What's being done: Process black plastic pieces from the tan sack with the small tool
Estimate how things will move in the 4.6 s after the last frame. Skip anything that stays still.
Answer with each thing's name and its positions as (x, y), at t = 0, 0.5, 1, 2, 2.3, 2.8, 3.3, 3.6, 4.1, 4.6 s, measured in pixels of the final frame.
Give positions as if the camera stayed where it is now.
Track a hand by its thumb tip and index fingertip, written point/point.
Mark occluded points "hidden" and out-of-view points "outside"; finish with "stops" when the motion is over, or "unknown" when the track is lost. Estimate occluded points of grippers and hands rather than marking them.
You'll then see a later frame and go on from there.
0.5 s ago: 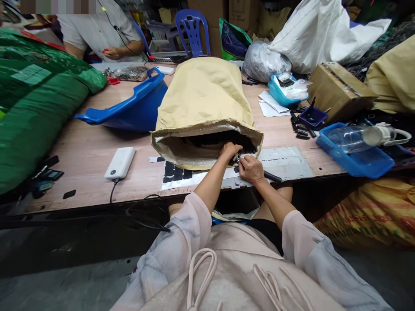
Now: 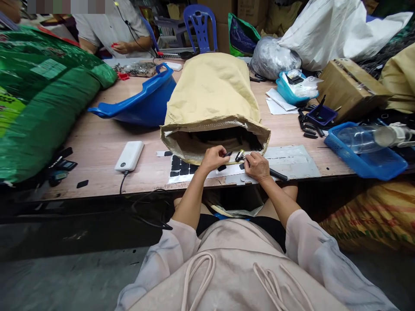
black plastic piece: (226, 155) (230, 166) (231, 167) (230, 166) (231, 167) (230, 165) (230, 166) (247, 201) hidden hidden
left hand: (228, 157)/(225, 156) (231, 169)/(230, 166) (231, 169)/(231, 166) (231, 169)/(232, 166) (231, 170)/(231, 166) (231, 167)/(231, 166) (232, 167)/(232, 167) (246, 202)/(247, 199) (243, 216)/(245, 212) (241, 138)/(238, 142)
right hand: (246, 160)/(245, 161) (246, 160)/(246, 159) (246, 162)/(245, 157) (246, 165)/(242, 161) (252, 156)/(247, 151) (252, 158)/(245, 154) stops

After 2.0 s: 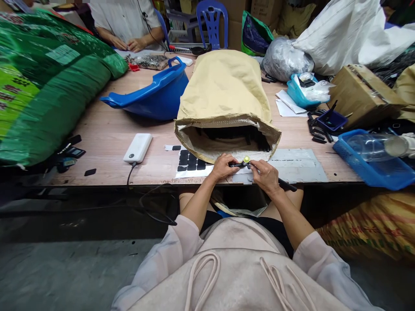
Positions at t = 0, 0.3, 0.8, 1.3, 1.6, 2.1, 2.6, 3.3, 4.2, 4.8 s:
small yellow-tipped hammer with black handle: (246, 161) (252, 151) (248, 155) (248, 155) (249, 154) (249, 155) (248, 155) (248, 155) (247, 161) (249, 159)
black plastic piece: (237, 165) (237, 166) (237, 164) (237, 164) (253, 201) hidden hidden hidden hidden hidden
left hand: (238, 168)/(238, 165) (237, 169)/(238, 165) (238, 166)/(238, 165) (239, 166)/(239, 166) (252, 202)/(253, 199) (246, 215)/(249, 212) (249, 138)/(246, 141) (239, 170)/(239, 167) stops
right hand: (253, 166)/(249, 161) (260, 157)/(255, 151) (259, 159)/(252, 154) (258, 159)/(253, 154) (257, 159)/(253, 155) (257, 159)/(253, 155) (257, 159)/(252, 155) (258, 159)/(253, 155) (253, 167)/(247, 161) (256, 167)/(250, 160)

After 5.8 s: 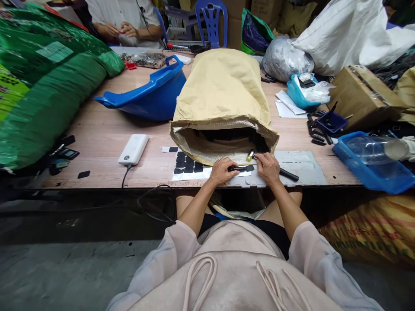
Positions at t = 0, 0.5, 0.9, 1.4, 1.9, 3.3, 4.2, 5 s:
small yellow-tipped hammer with black handle: (250, 155) (250, 156) (250, 156) (250, 156) (250, 156) (239, 163) (249, 154) (247, 156)
black plastic piece: (237, 168) (253, 209) hidden hidden hidden hidden hidden hidden
black plastic piece: hidden hidden hidden hidden hidden (235, 168) (237, 169) (249, 207)
left hand: (237, 172)/(237, 168) (250, 204)/(250, 206) (242, 206)/(237, 210) (254, 183)/(254, 186) unknown
right hand: (259, 160)/(254, 155) (258, 160)/(254, 155) (257, 160)/(254, 155) (258, 160)/(254, 156) (257, 160)/(253, 156) (246, 169)/(240, 163) (257, 158)/(251, 153) (255, 159)/(251, 156)

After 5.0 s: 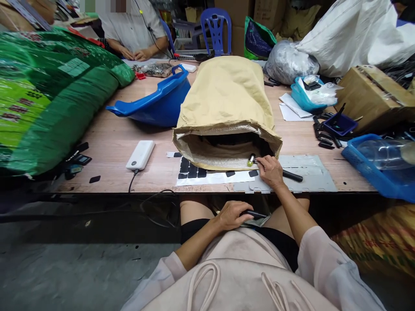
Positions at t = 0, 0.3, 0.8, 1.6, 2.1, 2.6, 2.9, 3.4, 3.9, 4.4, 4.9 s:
small yellow-tipped hammer with black handle: (251, 160) (251, 160) (251, 160) (251, 160) (251, 160) (245, 165) (242, 167) (252, 161) stops
black plastic piece: hidden hidden hidden (231, 156) (239, 169) (238, 168) (236, 168) (240, 168) (239, 169) hidden hidden
left hand: (252, 215)/(253, 211) (244, 210)/(245, 208) (230, 147)/(233, 147) (231, 158)/(230, 154) (241, 173)/(240, 168) (240, 171)/(240, 167) (240, 171)/(240, 167) (240, 171)/(240, 167) (241, 171)/(240, 168) (243, 212)/(245, 206) (242, 152)/(243, 152)
right hand: (259, 163)/(255, 160) (259, 164)/(255, 160) (259, 164)/(255, 160) (259, 163)/(255, 160) (259, 163)/(255, 160) (253, 170)/(246, 163) (250, 172)/(244, 166) (259, 166)/(253, 160) (259, 162)/(255, 158) stops

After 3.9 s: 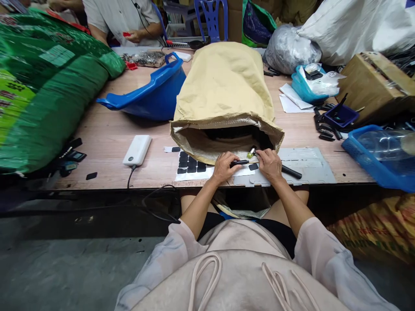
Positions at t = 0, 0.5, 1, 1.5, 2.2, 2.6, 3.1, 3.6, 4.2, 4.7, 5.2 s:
small yellow-tipped hammer with black handle: (252, 153) (251, 152) (251, 153) (252, 152) (251, 152) (250, 154) (243, 166) (252, 159) (253, 154) stops
left hand: (241, 164)/(240, 162) (243, 204)/(245, 199) (242, 145)/(242, 146) (233, 139)/(231, 140) (241, 171)/(240, 167) (241, 170)/(241, 165) (240, 167)/(242, 165) (240, 168)/(241, 164) (241, 170)/(240, 167) (242, 206)/(242, 201) (264, 184)/(262, 185)
right hand: (259, 156)/(255, 152) (259, 156)/(255, 152) (259, 156)/(255, 152) (259, 156)/(255, 152) (259, 156)/(255, 152) (257, 158)/(252, 153) (251, 169)/(244, 165) (259, 164)/(253, 159) (260, 157)/(257, 154) stops

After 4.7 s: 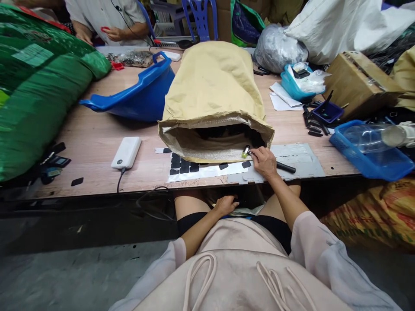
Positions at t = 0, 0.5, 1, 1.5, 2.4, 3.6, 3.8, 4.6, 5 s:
black plastic piece: hidden hidden hidden hidden (234, 163) (234, 163) (234, 164) (247, 204) hidden
left hand: (237, 204)/(238, 200) (257, 181)/(255, 182) (249, 136)/(247, 136) (245, 140)/(243, 139) (232, 167)/(233, 163) (233, 166)/(233, 163) (232, 167)/(233, 163) (243, 207)/(245, 203) (239, 202)/(241, 197)

